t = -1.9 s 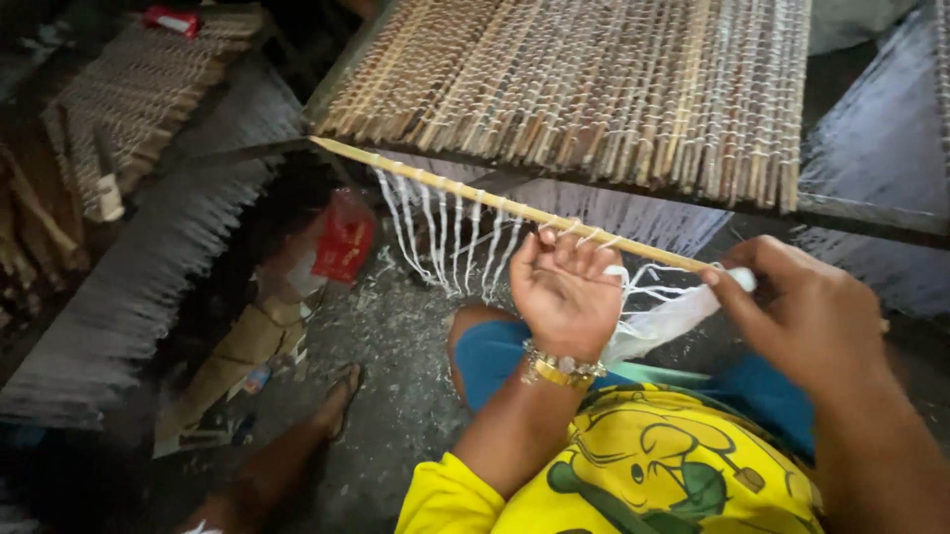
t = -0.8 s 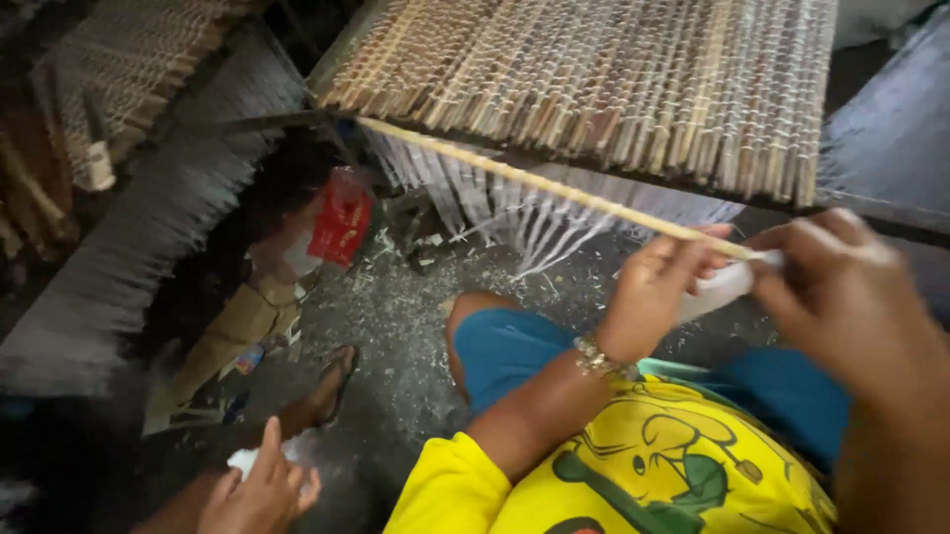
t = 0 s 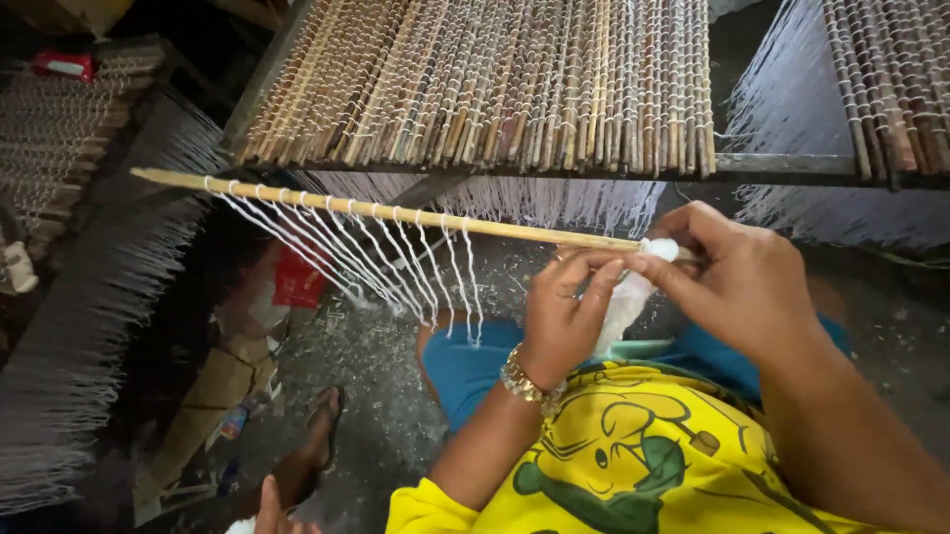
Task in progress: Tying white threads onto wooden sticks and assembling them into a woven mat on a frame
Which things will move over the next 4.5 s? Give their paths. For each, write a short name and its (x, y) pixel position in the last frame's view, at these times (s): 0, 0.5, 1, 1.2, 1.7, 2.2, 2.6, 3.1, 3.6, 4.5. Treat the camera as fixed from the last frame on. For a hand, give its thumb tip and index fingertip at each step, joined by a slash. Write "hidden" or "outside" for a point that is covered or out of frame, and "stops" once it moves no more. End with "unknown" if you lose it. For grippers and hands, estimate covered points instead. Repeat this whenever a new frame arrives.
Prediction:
pale pointed wooden stick with white threads: (445, 221) (442, 214) (433, 216) (433, 211) (434, 216) (436, 221) (437, 211) (455, 228) (437, 226) (477, 202)
left hand: (612, 265)/(624, 262) (556, 243)/(581, 248) (625, 273)/(608, 282) (594, 259)/(597, 261) (617, 274)/(628, 263) (609, 270)/(623, 266) (587, 257)/(587, 241) (559, 262)/(570, 263) (530, 256)/(535, 254) (481, 242)/(508, 269)
right hand: (637, 263)/(665, 244) (646, 255)/(679, 242) (652, 254)/(652, 246) (659, 249)/(649, 241) (642, 261)/(665, 247) (659, 243)/(668, 251) (647, 255)/(675, 245) (674, 254)/(661, 250) (658, 258)/(664, 255) (666, 224)/(681, 213)

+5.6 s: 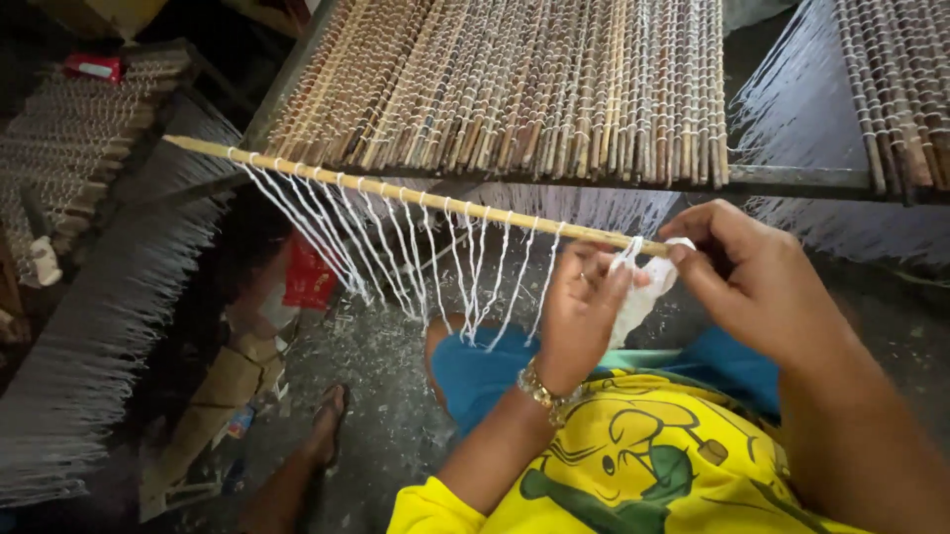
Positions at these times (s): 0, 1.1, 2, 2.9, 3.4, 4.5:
pale pointed wooden stick with white threads: (468, 209) (450, 213) (445, 201) (305, 269) (369, 243) (401, 226)
bundle of white threads: (641, 294) (645, 291) (654, 293) (760, 343) (841, 381) (841, 381)
left hand: (628, 270)/(617, 252) (641, 281)/(632, 269) (623, 282)/(622, 250) (441, 273)/(463, 272) (562, 282)/(579, 281) (617, 278)/(626, 293)
right hand: (678, 251)/(667, 243) (657, 259)/(665, 257) (667, 263)/(665, 257) unknown

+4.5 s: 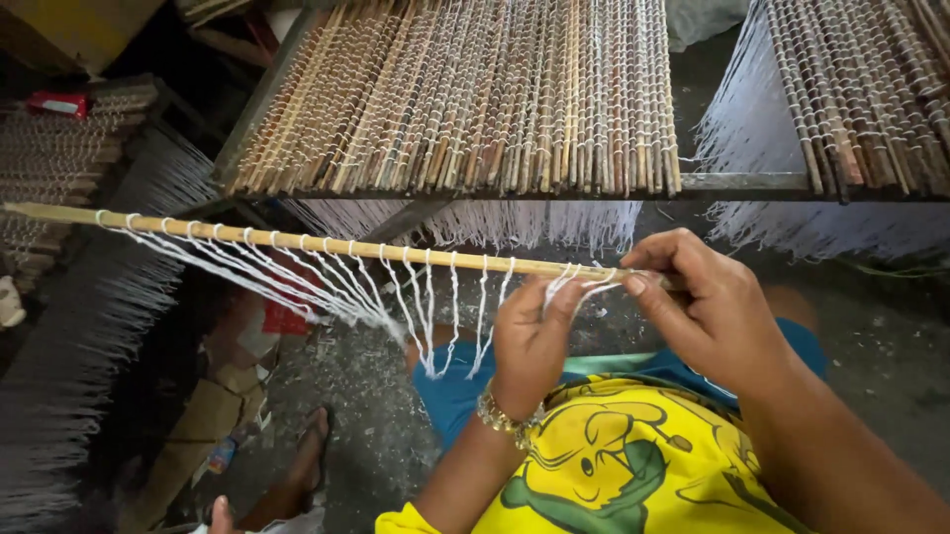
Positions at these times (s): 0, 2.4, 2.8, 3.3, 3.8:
pale pointed wooden stick with white threads: (364, 249) hidden outside (720, 57) (701, 75)
left hand: (574, 288)/(584, 302) (562, 329)/(567, 340) stops

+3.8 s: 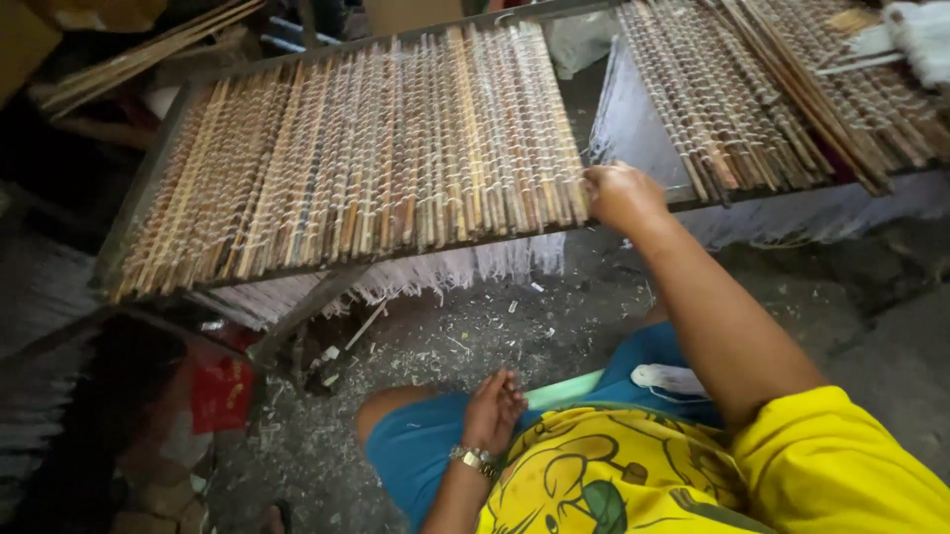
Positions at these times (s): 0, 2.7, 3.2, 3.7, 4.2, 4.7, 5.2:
pale pointed wooden stick with white threads: (563, 119) (552, 139) stops
bundle of white threads: (671, 381) (649, 374) (425, 357) (376, 434) (571, 367) (494, 401) (491, 406)
thin brown wooden stick: hidden hidden hidden (600, 330) (520, 332) (528, 312) (532, 316)
left hand: (504, 370)/(509, 378) (591, 362)/(581, 336) (456, 320)/(454, 321) (432, 346)/(428, 336) (325, 359)/(337, 340) (488, 326)/(473, 311) (449, 336)/(472, 338)

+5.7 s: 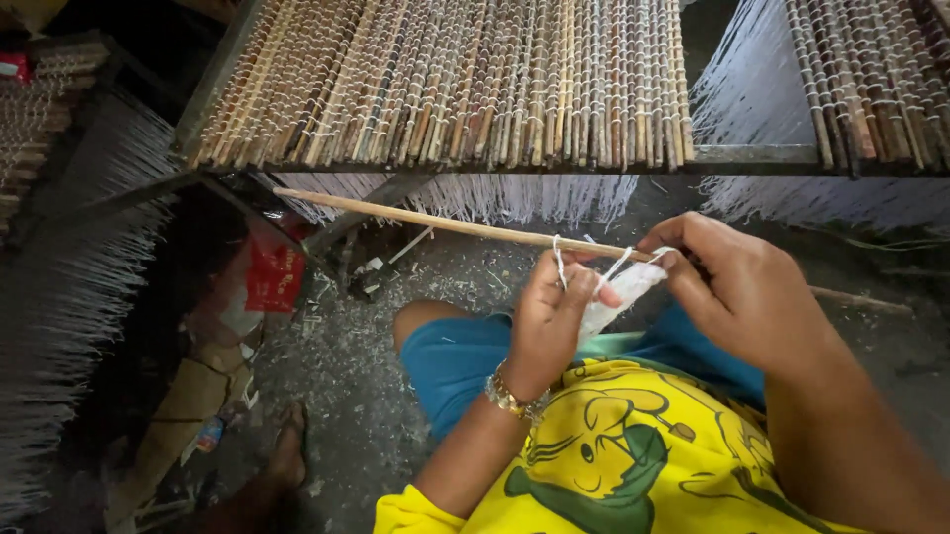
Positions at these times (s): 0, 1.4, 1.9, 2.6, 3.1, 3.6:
bundle of white threads: (623, 292) (599, 295) (617, 297) (623, 303) (622, 299) (659, 285)
thin brown wooden stick: (594, 249) (584, 251) (587, 257) (598, 254) (575, 252) (641, 235)
left hand: (590, 274)/(595, 269) (535, 254)/(554, 262) (585, 275)/(587, 247) (573, 273)/(566, 242) (531, 254)/(542, 285) (452, 232)/(472, 253)
right hand: (669, 257)/(645, 251) (653, 260)/(645, 251) (663, 269)/(641, 256) (651, 268)/(655, 262) (633, 269)/(639, 260) (711, 253)/(721, 243)

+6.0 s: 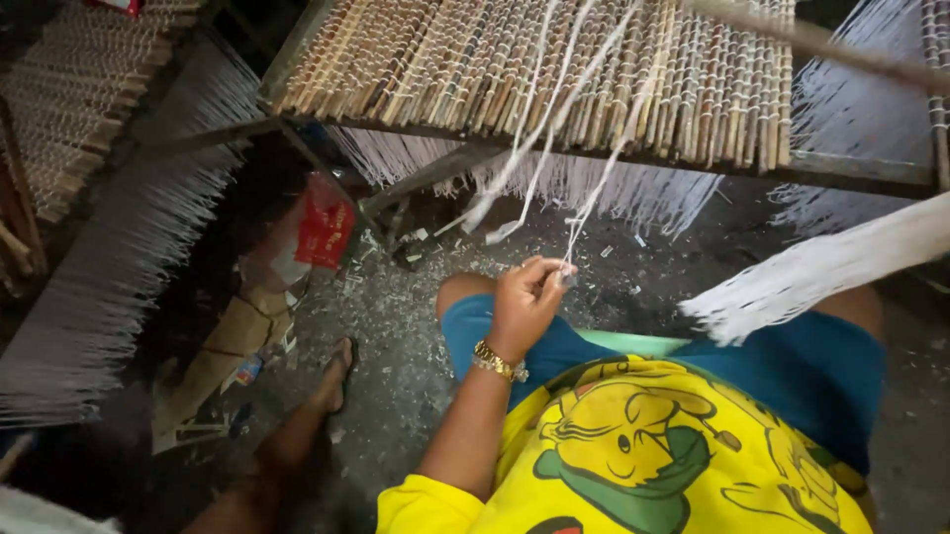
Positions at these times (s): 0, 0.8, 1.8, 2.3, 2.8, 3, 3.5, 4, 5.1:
bundle of white threads: hidden (819, 286) (733, 297) (707, 308) (724, 309) (709, 317) (731, 297) (726, 298) (718, 310)
thin brown wooden stick: hidden (776, 154) (635, 232) (629, 231) (610, 232) (617, 224) (617, 217) (608, 212) (632, 228)
left hand: (556, 277)/(570, 271) (663, 273)/(681, 261) (707, 285)/(697, 276) (674, 259)/(687, 264) (709, 282)/(719, 279) (660, 259)/(659, 231) (723, 285)/(724, 276) (711, 280)/(720, 271) (665, 261)/(653, 257)

